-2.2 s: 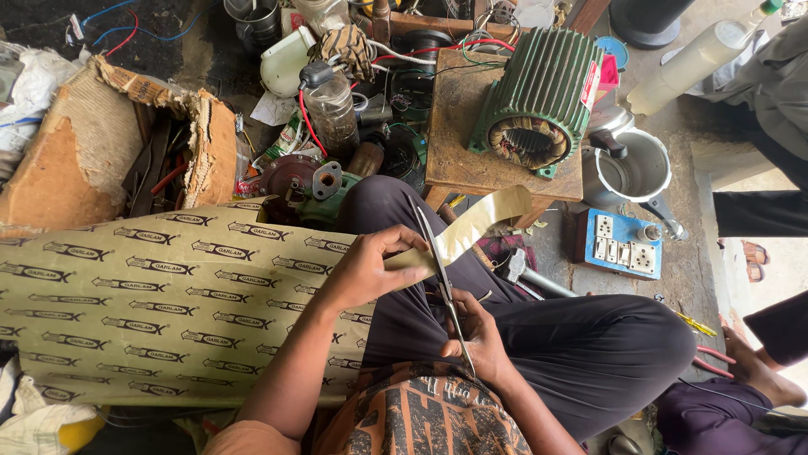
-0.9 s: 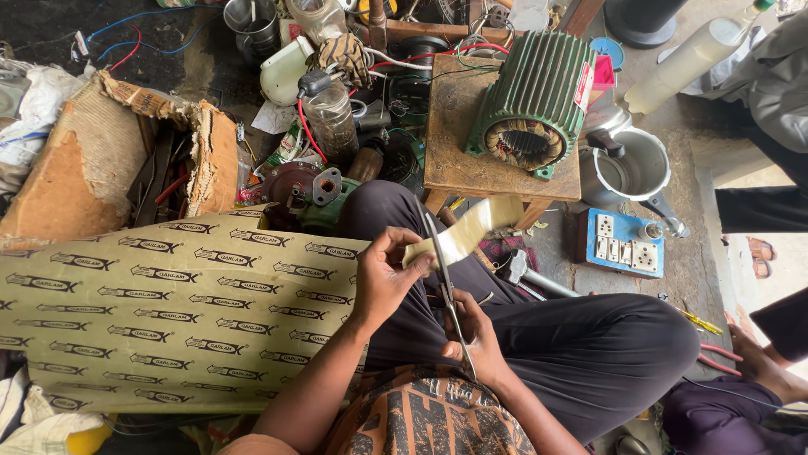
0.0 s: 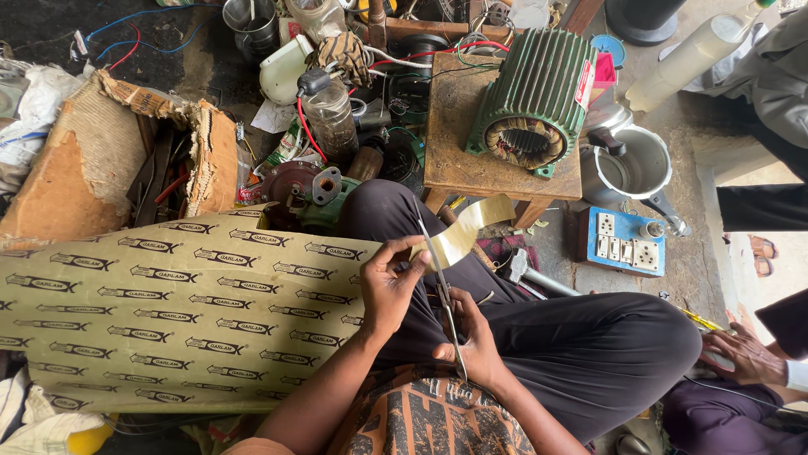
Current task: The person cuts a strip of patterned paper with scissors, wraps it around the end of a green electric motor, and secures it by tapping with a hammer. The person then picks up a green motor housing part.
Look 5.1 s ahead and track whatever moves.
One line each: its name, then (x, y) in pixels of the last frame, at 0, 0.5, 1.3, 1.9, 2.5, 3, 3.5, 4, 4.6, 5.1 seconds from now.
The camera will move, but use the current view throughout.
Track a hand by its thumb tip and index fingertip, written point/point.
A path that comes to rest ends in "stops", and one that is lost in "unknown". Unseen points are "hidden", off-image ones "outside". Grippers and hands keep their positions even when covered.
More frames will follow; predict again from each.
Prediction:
metal scissors: (444, 292) (444, 297) (444, 295) (472, 322) stops
cut strip of olive paper: (462, 231) (456, 230) (478, 225) (522, 233) (525, 201) (545, 141) (550, 138) (551, 135) (548, 129) (544, 135)
left hand: (426, 256)/(423, 241) (417, 250)/(412, 235) (461, 187)/(450, 184) (517, 234)/(527, 228) (529, 169)/(554, 145) (509, 133)/(518, 127) (517, 133)/(529, 122) (521, 130)/(540, 111) (505, 127)/(524, 114) (513, 125)/(535, 110)
right hand: (434, 356)/(441, 293) (437, 364)/(443, 294) (464, 298)/(501, 250) (532, 242)/(543, 226) (540, 203)/(532, 182) (584, 162)/(589, 161) (582, 168)/(587, 169) (571, 159)/(577, 151) (570, 147)/(572, 150) (563, 165)/(566, 168)

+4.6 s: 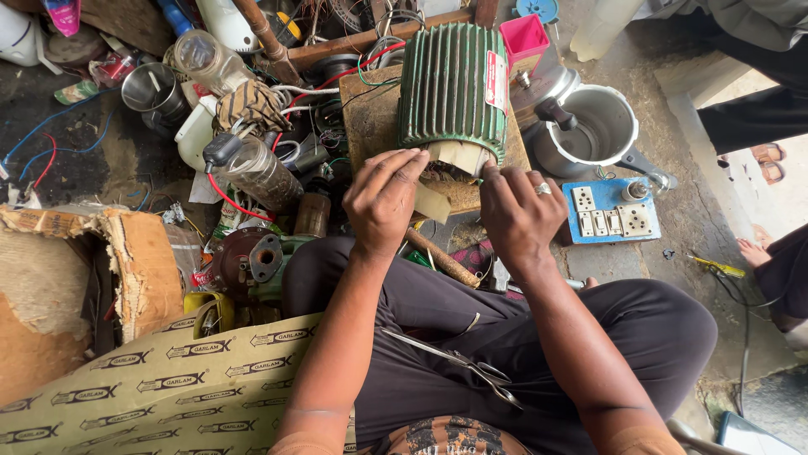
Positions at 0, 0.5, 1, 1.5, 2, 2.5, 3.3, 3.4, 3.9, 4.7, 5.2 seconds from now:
left hand: (412, 166)/(423, 152) (419, 163)/(431, 147) (422, 160)/(437, 141) (426, 159)/(433, 142) (424, 162)/(435, 148) (419, 166)/(426, 152) (416, 176)/(407, 158) (421, 189)/(404, 165) (422, 190)/(401, 163) (428, 155)/(437, 143) (436, 151)/(441, 139)
right hand: (489, 167)/(490, 171) (491, 183)/(493, 187) (491, 174)/(495, 182) (493, 176)/(496, 179) (492, 183)/(494, 179) (482, 182)/(491, 170) (484, 191)/(499, 166) (491, 184)/(501, 163) (494, 169)/(498, 162) (471, 158)/(491, 128) (474, 160)/(488, 130)

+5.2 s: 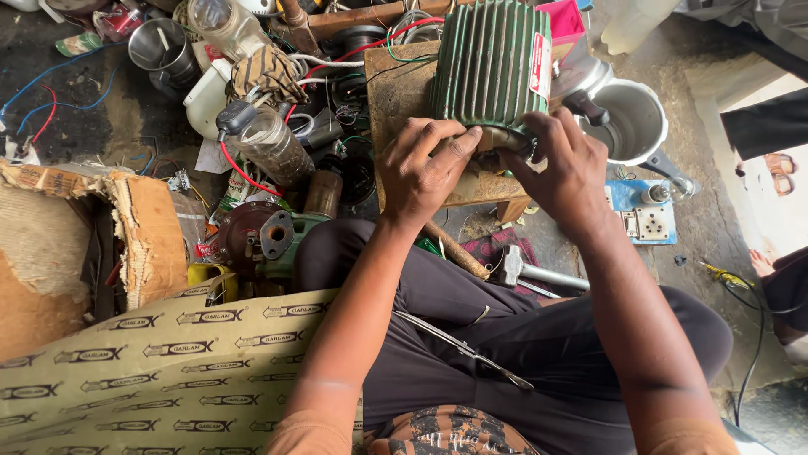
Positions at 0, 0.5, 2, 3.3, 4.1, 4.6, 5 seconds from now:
cut strip of olive paper: (490, 139) (490, 138) (470, 142) (488, 143) (495, 143) stops
left hand: (470, 140)/(478, 127) (453, 183)/(461, 138) (461, 180)/(435, 169) (480, 163)/(481, 134) (481, 161)/(499, 137) (473, 143)/(496, 132) (492, 167)/(490, 137)
right hand: (506, 152)/(526, 122) (509, 152)/(525, 121) (507, 153)/(525, 125) (519, 156)/(494, 134) (505, 147)/(507, 136) (526, 165)/(530, 150) (513, 154)/(522, 151)

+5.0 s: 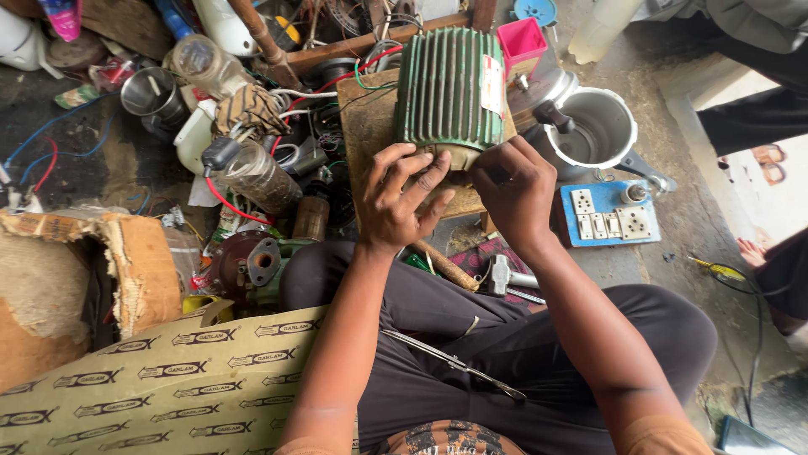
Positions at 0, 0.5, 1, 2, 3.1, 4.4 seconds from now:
left hand: (454, 182)/(447, 155) (444, 168)/(460, 155) (450, 168)/(461, 151) (424, 174)/(448, 160) (440, 164)/(463, 150) (422, 180)/(400, 173)
right hand: (476, 167)/(483, 165) (470, 176)/(482, 165) (472, 170)/(468, 158) (471, 169)/(450, 157) (492, 177)/(492, 168) (476, 171)/(498, 168)

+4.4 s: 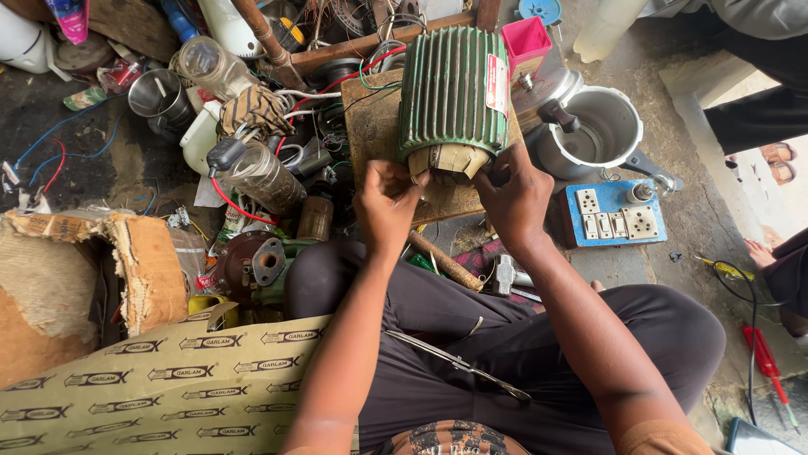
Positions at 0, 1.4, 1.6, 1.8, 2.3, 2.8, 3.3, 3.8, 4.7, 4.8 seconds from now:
cut strip of olive paper: (449, 158) (447, 161) (449, 161) (448, 160) (445, 161) (422, 209) (433, 300) (444, 353) stops
wooden stick with tapered end: (446, 262) (446, 262) (446, 262) (446, 262) (446, 262) (445, 259) (453, 261) (442, 229) (437, 233) (436, 233)
hammer with metal handle: (519, 278) (519, 278) (519, 278) (519, 278) (519, 278) (519, 278) (519, 278) (543, 295) (532, 275) (529, 275)
left hand: (424, 179)/(401, 171) (427, 181)/(409, 181) (431, 177)/(405, 169) (433, 171)/(416, 157) (430, 176)/(412, 163) (411, 184)/(409, 160) (396, 290)/(429, 247) (447, 250)/(433, 229) (442, 228)/(442, 204) (443, 230)/(443, 207)
right hand: (478, 170)/(501, 167) (476, 178)/(491, 171) (475, 178)/(492, 172) (477, 176)/(495, 172) (473, 177)/(493, 171) (448, 269)/(460, 261) (482, 296)/(487, 266) (484, 262)/(478, 255) (506, 271)/(512, 259) (503, 274)/(515, 254)

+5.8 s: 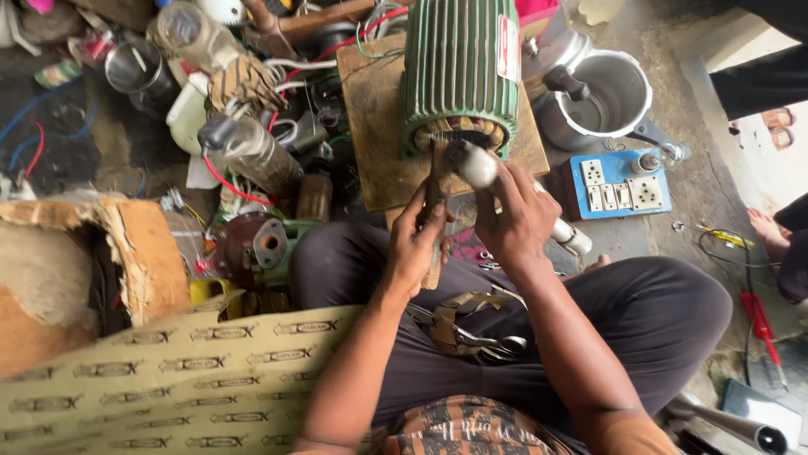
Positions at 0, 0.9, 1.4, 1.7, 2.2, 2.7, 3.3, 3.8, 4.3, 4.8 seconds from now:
wooden stick with tapered end: (436, 209) (459, 239) (483, 209) (463, 223) (459, 218) (442, 218) (470, 213) (475, 207) (468, 212) (421, 202)
hammer with metal handle: (508, 193) (499, 280) (510, 276) (494, 291) (511, 233) (488, 267) (465, 237) (419, 258) (446, 320) (511, 237)
left hand: (441, 205)/(433, 173) (438, 247)/(451, 228) (464, 259)/(469, 213) (456, 225)/(473, 208) (443, 203)/(476, 211) (427, 209)/(463, 194) (466, 202)/(482, 223) (464, 202)/(497, 185) (448, 208)/(491, 198) (429, 213)/(424, 187)
right hand: (481, 182)/(488, 158) (477, 261)/(475, 221) (475, 267)/(485, 256) (486, 293)/(488, 274) (534, 219)/(542, 174) (520, 244)/(503, 207) (485, 224)/(458, 176) (468, 226)/(436, 187) (484, 278)/(474, 252) (497, 209)/(540, 197)

